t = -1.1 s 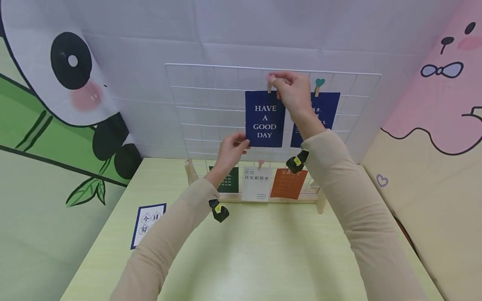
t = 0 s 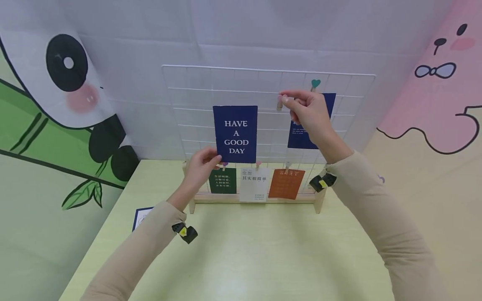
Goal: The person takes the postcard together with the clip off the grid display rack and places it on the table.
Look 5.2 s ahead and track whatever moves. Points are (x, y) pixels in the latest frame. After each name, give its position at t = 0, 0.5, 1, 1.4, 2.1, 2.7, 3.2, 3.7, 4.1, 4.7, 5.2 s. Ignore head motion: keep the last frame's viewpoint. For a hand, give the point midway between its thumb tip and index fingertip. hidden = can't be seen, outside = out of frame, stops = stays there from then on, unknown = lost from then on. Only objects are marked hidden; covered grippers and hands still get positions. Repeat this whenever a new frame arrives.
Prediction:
navy HAVE A GOOD DAY postcard: (236, 135) (225, 146) (207, 155) (194, 161) (180, 173) (174, 185) (170, 194) (170, 203) (172, 210) (174, 224) (174, 230)
pink heart wooden clip: (281, 103) (291, 117) (303, 131) (314, 140) (331, 155) (339, 170) (343, 182) (346, 192) (348, 197) (350, 209) (350, 221)
left hand: (215, 155) (205, 166) (190, 175) (179, 181) (165, 193) (159, 207) (155, 214) (154, 223) (154, 230) (157, 240) (154, 247)
right hand: (274, 97) (285, 111) (297, 125) (308, 133) (324, 150) (331, 166) (336, 177) (339, 186) (341, 192) (341, 203) (340, 215)

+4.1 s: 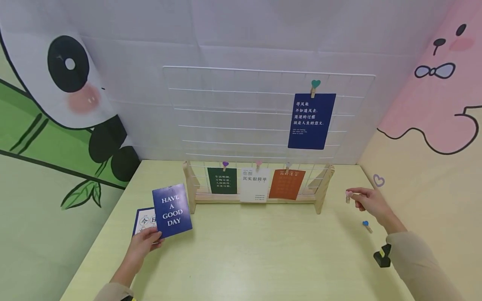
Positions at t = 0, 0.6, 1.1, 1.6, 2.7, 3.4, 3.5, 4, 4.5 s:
navy HAVE A GOOD DAY postcard: (172, 211) (176, 223) (175, 230) (175, 229) (173, 232) stops
pink heart wooden clip: (348, 197) (350, 209) (350, 221) (349, 231) (351, 233) stops
left hand: (155, 231) (158, 240) (155, 247) (155, 245) (153, 239) (155, 216) (155, 213) (159, 201) (168, 193)
right hand: (341, 192) (341, 203) (341, 216) (341, 226) (347, 229) (345, 214) (344, 211) (341, 197) (334, 190)

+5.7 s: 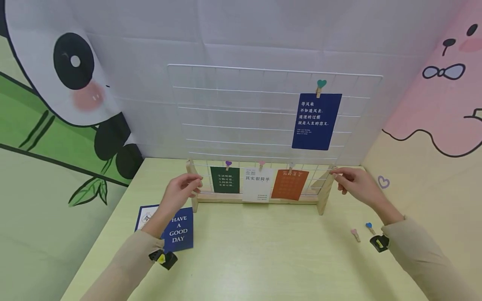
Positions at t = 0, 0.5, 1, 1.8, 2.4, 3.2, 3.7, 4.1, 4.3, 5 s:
left hand: (195, 178) (209, 177) (221, 174) (236, 168) (248, 163) (269, 155) (277, 151) (280, 146) (281, 143) (285, 133)
right hand: (325, 175) (321, 171) (317, 164) (320, 146) (321, 127) (323, 111) (323, 101) (322, 91) (322, 88) (315, 82)

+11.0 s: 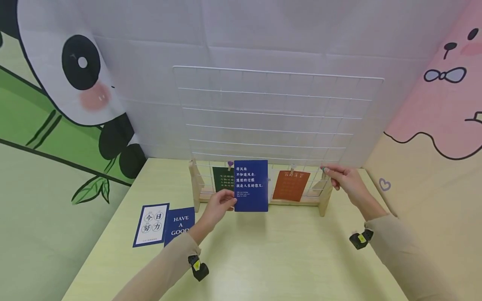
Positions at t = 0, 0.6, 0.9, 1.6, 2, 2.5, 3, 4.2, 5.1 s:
navy postcard with Chinese text: (251, 186) (243, 196) (237, 202) (226, 215) (220, 221) (215, 225) (212, 228) stops
teal heart wooden clip: (324, 174) (327, 185) (330, 189) (336, 204) (340, 212) (344, 222) (345, 228) (344, 232) (344, 233)
left hand: (229, 197) (221, 207) (217, 212) (206, 225) (201, 229) (195, 234) (193, 237) (190, 237) (191, 221)
right hand: (315, 169) (319, 179) (322, 184) (328, 198) (332, 205) (334, 215) (334, 223) (337, 230) (332, 216)

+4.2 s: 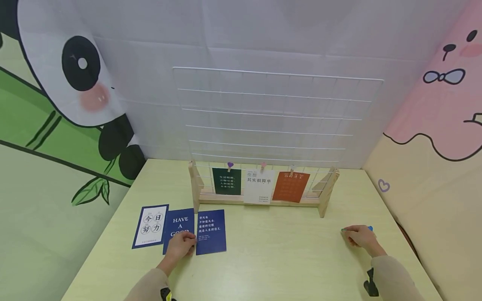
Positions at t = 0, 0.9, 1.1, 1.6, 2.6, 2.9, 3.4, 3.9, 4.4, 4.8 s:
left hand: (189, 238) (191, 222) (192, 217) (200, 214) (208, 207) (209, 205) (210, 201) (210, 193) (210, 188) (210, 185)
right hand: (337, 232) (331, 217) (327, 211) (315, 205) (293, 199) (286, 198) (275, 195) (262, 195) (250, 189) (243, 183)

